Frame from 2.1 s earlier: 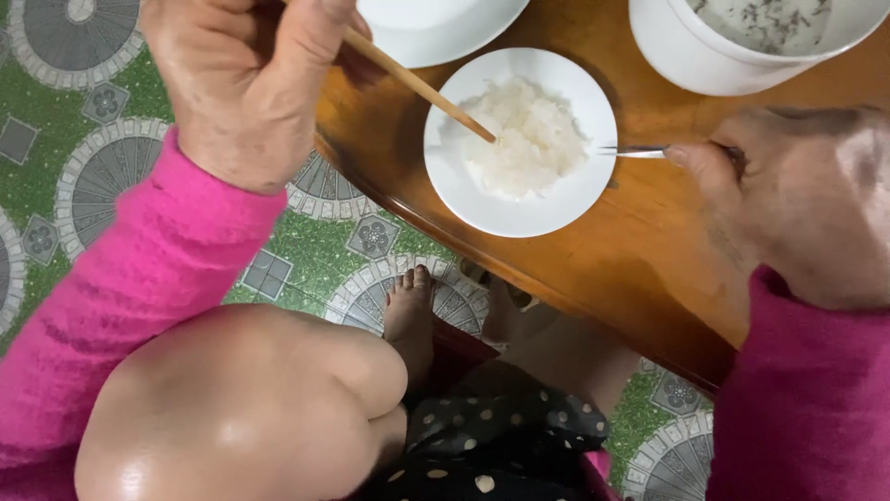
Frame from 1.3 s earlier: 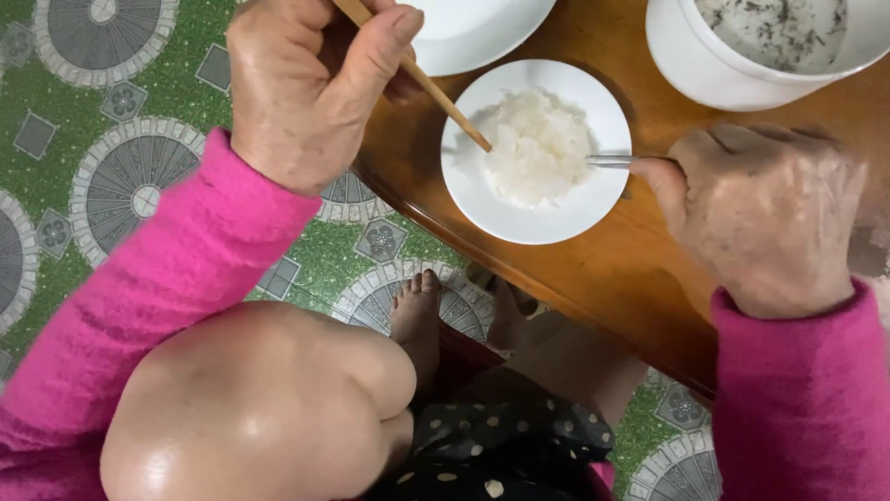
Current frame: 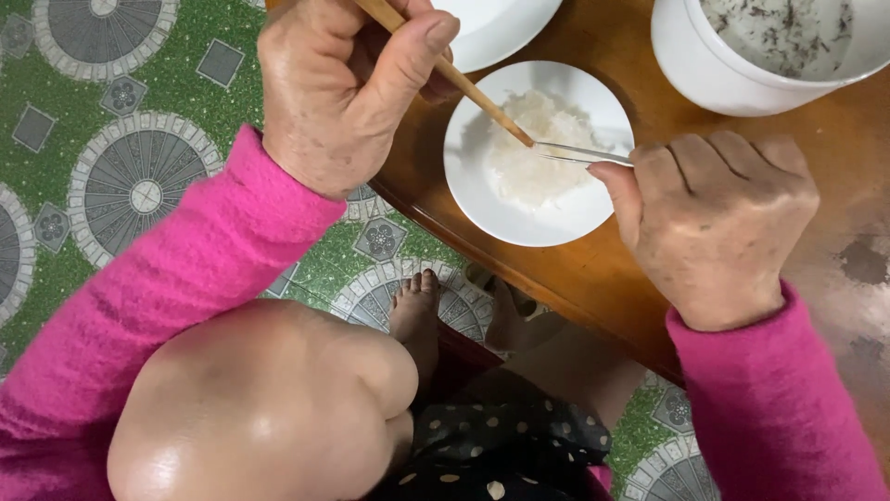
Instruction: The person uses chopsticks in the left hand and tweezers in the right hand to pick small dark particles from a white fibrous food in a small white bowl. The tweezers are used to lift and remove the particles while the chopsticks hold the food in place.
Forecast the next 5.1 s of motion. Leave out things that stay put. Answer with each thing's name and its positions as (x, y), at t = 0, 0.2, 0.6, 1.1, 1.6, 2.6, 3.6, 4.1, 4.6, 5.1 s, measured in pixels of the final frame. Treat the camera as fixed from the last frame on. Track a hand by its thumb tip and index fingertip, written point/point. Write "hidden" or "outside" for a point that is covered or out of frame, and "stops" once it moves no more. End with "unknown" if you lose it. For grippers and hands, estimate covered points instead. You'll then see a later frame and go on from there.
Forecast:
wooden chopstick: (442, 67) (444, 68) (452, 70) (432, 58) (432, 61) (430, 62) (423, 51) (412, 39) (415, 46) (405, 39)
metal tweezers: (601, 159) (604, 156) (594, 157) (594, 162) (601, 157) (600, 157) (607, 151) (617, 144) (615, 147) (630, 141)
left hand: (444, 15)/(430, 28) (449, 17)/(441, 35) (458, 22)/(448, 41) outside/(397, 9) (426, 5)/(420, 25) outside/(388, 9) outside outside outside outside
right hand: (593, 164)/(657, 186) (595, 162)/(659, 177) (579, 157)/(644, 181) (572, 147)/(654, 200) (597, 162)/(652, 170) (601, 161)/(655, 174) (609, 157)/(660, 166) (624, 151)/(673, 165) (621, 153)/(676, 179) (635, 144)/(680, 160)

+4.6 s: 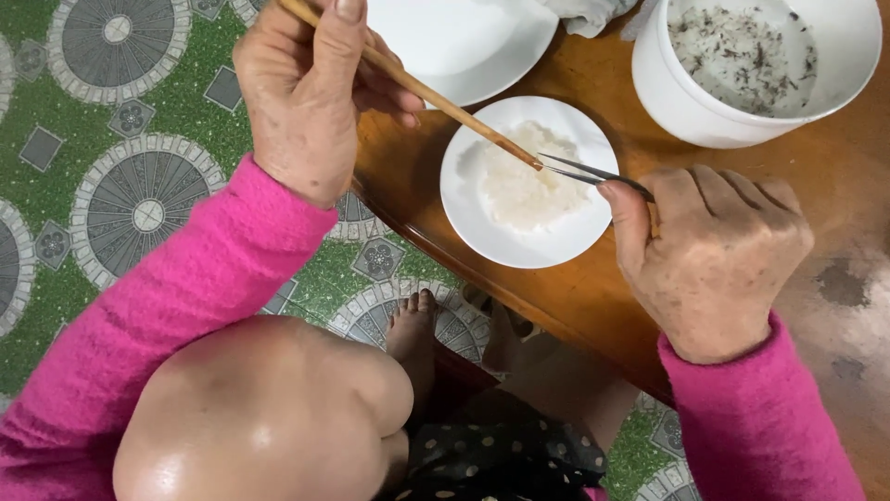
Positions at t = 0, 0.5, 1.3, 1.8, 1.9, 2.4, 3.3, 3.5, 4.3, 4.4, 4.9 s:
wooden chopstick: (414, 86) (405, 82) (415, 88) (393, 78) (388, 77) (389, 84) (402, 98) (406, 100) (413, 109) stops
metal tweezers: (601, 177) (615, 172) (603, 174) (611, 184) (608, 191) (634, 187) (573, 204) (578, 202) stops
left hand: outside/(359, 34) (360, 7)/(363, 39) (372, 16)/(374, 33) (370, 15)/(360, 29) (374, 20)/(361, 32) (377, 4)/(363, 48) (394, 14)/(382, 73) (398, 22)/(391, 79) (410, 38)/(401, 67) (406, 36)/(399, 68) (414, 45)/(400, 72)
right hand: (606, 183)/(659, 207) (619, 175)/(662, 189) (610, 174)/(668, 212) (594, 175)/(658, 218) (588, 182)/(658, 228) (637, 181)/(705, 210) (562, 204)/(616, 216) (567, 202)/(623, 216) (569, 198)/(629, 224) (572, 200)/(637, 225) (571, 195)/(643, 231)

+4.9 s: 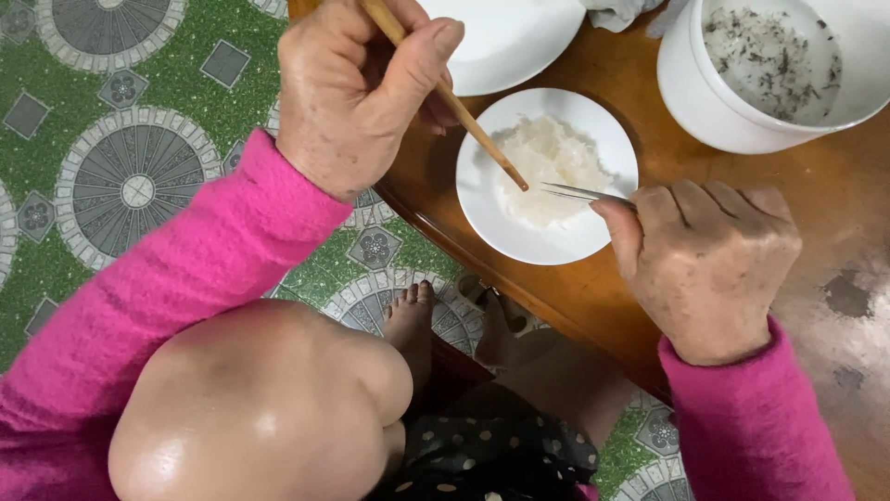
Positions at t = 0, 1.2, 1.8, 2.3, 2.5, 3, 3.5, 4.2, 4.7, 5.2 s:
metal tweezers: (601, 199) (595, 199) (608, 189) (611, 185) (615, 184) (609, 189) stops
left hand: (449, 26)/(431, 54) (442, 15)/(429, 48) (455, 27)/(436, 49) (447, 18)/(432, 46) stops
right hand: (589, 193)/(658, 233) (581, 193)/(641, 223) (605, 195)/(661, 223) (608, 189)/(665, 218) (615, 184)/(671, 215) (606, 191)/(669, 224) (612, 193)/(672, 226) (609, 192)/(671, 225) stops

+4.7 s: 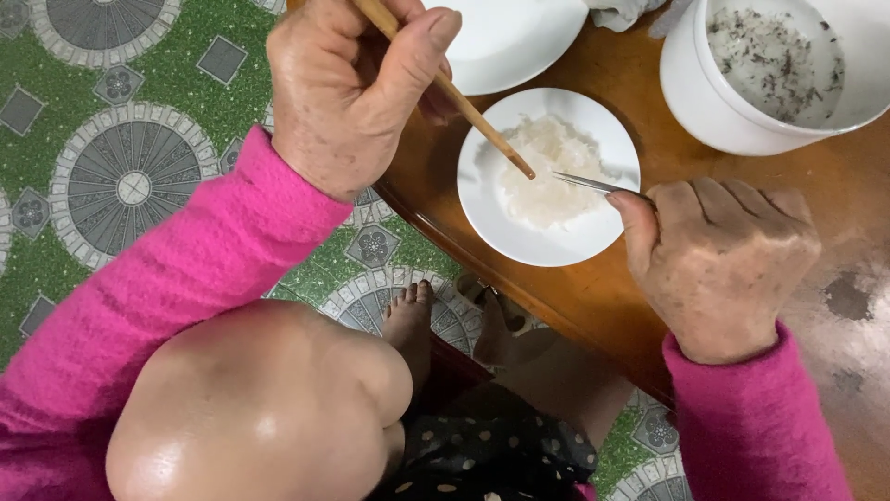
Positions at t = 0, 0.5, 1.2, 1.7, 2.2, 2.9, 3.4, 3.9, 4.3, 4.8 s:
wooden chopstick: (446, 85) (448, 85) (451, 83) (473, 89) (459, 86) stops
left hand: (447, 15)/(430, 45) (447, 12)/(431, 42) (445, 4)/(436, 22) (486, 30)/(467, 52) (470, 27)/(448, 52) stops
right hand: (608, 192)/(670, 228) (605, 190)/(670, 232) (622, 187)/(672, 221) (613, 186)/(669, 217) (619, 189)/(672, 221) (604, 186)/(659, 217) (599, 183)/(656, 212) (608, 188)/(660, 217) stops

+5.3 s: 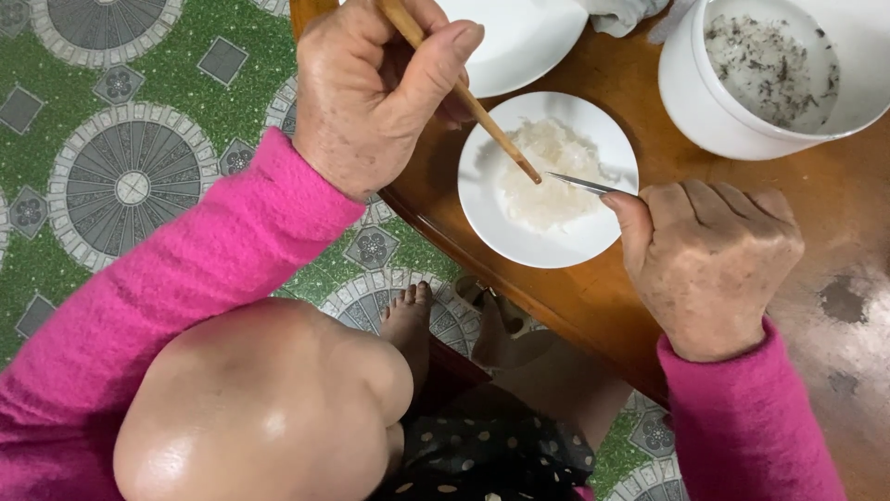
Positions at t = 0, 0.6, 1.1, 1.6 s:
left hand: (470, 28)/(451, 52) (469, 31)/(452, 52) (463, 24)/(446, 46) outside/(424, 49)

